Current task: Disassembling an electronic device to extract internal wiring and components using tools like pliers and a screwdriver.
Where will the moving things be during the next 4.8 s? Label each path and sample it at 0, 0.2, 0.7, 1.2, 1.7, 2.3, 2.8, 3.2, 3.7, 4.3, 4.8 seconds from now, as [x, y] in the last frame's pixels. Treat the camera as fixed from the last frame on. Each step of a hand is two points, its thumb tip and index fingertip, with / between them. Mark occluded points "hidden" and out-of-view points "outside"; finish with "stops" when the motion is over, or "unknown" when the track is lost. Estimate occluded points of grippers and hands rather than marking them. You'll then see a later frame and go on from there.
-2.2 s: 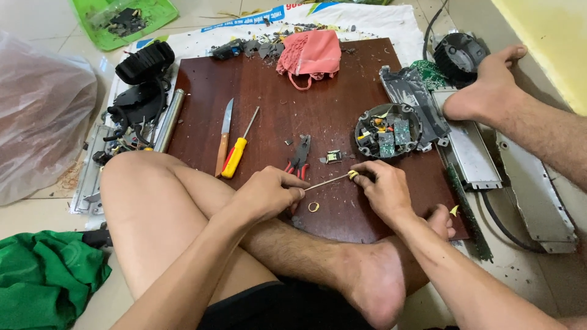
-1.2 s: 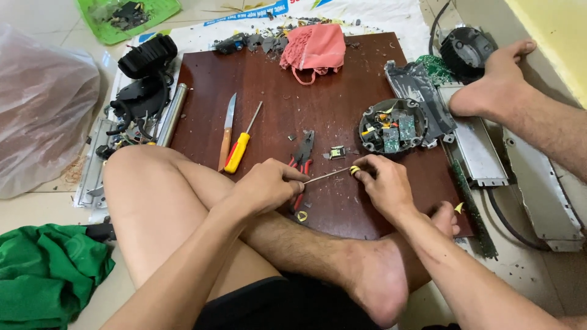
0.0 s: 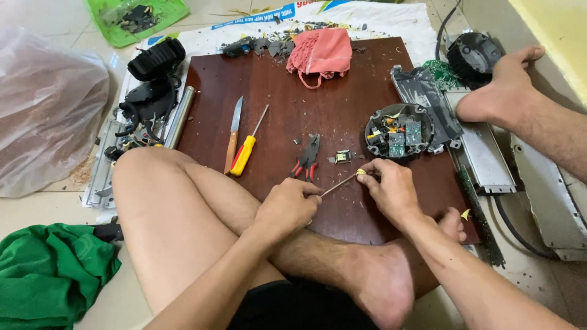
blue-handled screwdriver: [324, 193] [319, 181] [340, 155] [286, 190] stops
wooden-handled knife: [234, 134] [234, 134] [234, 134] [234, 134] [235, 131] [379, 139] [373, 152] [369, 156] [355, 152] [330, 150] [326, 152]
small yellow-taped coil: [360, 172] [362, 169] [354, 137] [354, 160] [375, 145] [368, 148] [363, 148] [359, 151] [355, 154] [348, 158] [344, 163]
left hand: [314, 202]/[321, 194] [314, 192]/[320, 185] [337, 141]/[340, 131] [266, 145]/[258, 138] [236, 145]/[221, 141] [353, 153]/[358, 143] [355, 163]/[361, 146] [349, 166]/[357, 153] [339, 160]/[347, 150] [344, 162]/[339, 158] [332, 160]/[333, 165]
right hand: [361, 178]/[363, 172] [361, 175]/[363, 169] [353, 150]/[358, 134] [358, 153]/[355, 156] [384, 145]/[379, 140] [375, 145]/[367, 145] [373, 148]/[367, 149] [367, 153]/[363, 154] [362, 153]/[358, 149] [356, 158]/[350, 147] [351, 154]/[343, 153]

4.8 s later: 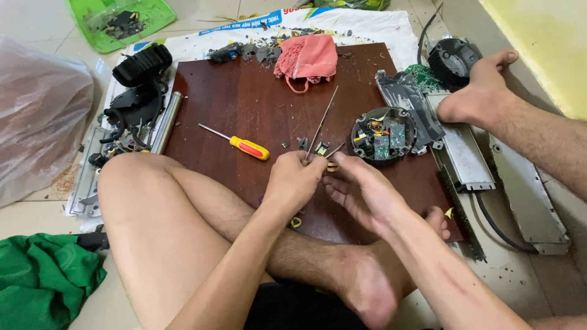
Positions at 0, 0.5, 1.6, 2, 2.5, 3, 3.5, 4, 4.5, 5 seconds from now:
wooden-handled knife: [306, 157] [295, 154] [290, 152] [299, 152] [293, 153] [302, 157] [281, 158] [265, 156] [270, 153] [276, 150]
small yellow-taped coil: [331, 167] [329, 162] [323, 169] [321, 171] [334, 172] [346, 172] [352, 166] [347, 163] [340, 162] [332, 162]
left hand: [319, 164]/[320, 169] [310, 159]/[310, 172] [306, 156]/[307, 169] [318, 159]/[320, 166] [311, 157]/[310, 167] [322, 162]/[320, 175] [300, 163]/[298, 174] [279, 156]/[281, 164] [299, 172]/[282, 154] [334, 172]/[334, 158]
right hand: [338, 158]/[330, 157] [340, 156]/[331, 164] [337, 165]/[324, 156] [326, 171]/[318, 161] [338, 163]/[338, 158] [348, 155]/[350, 163] [361, 146]/[351, 165] [355, 144]/[344, 162] [349, 151]/[345, 156] [341, 153]/[345, 160]

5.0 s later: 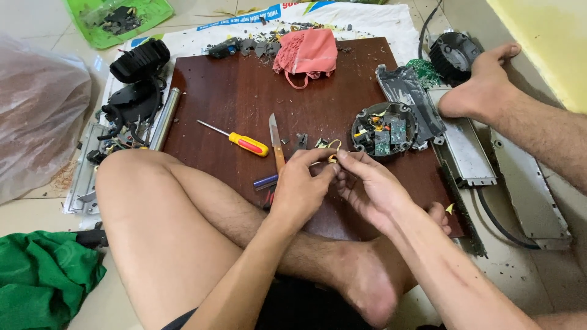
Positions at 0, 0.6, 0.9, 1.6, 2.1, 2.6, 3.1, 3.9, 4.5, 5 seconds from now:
small yellow-taped coil: [333, 159] [323, 161] [327, 166] [314, 155] [327, 172] [324, 163] [333, 164] [334, 160] [342, 163] [342, 161]
left hand: [335, 169]/[336, 154] [330, 166]/[319, 162] [328, 165]/[315, 160] [313, 154]/[307, 148] [328, 181]/[328, 171] [323, 160]/[318, 155] [330, 171]/[330, 162] [335, 162]/[330, 156] [337, 156]/[332, 154] [338, 155]/[336, 162]
right hand: [343, 149]/[346, 157] [340, 170]/[334, 165] [343, 160]/[335, 161] [375, 145]/[381, 155] [395, 142]/[397, 145] [350, 158]/[345, 157] [345, 163]/[345, 166] [342, 168]/[337, 170] [350, 162]/[347, 156] [350, 161]/[346, 162]

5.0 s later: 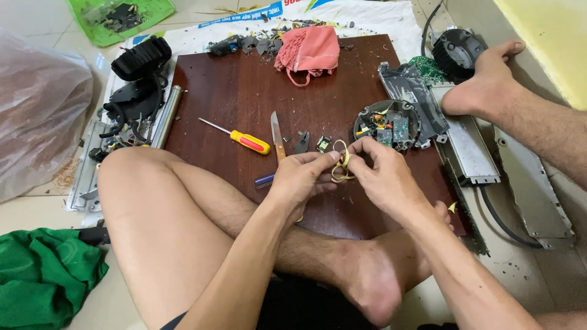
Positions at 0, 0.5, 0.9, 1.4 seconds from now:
small yellow-taped coil: [342, 160] [319, 167] [302, 166] [320, 168]
copper wire strand: hidden [359, 148] [414, 134] hidden
left hand: [338, 154]/[336, 161] [322, 161]/[318, 166] [296, 161]/[300, 154] [319, 163]/[319, 156]
right hand: [350, 160]/[346, 161] [387, 136]/[380, 135] [479, 114]/[469, 110] [327, 171]/[327, 168]

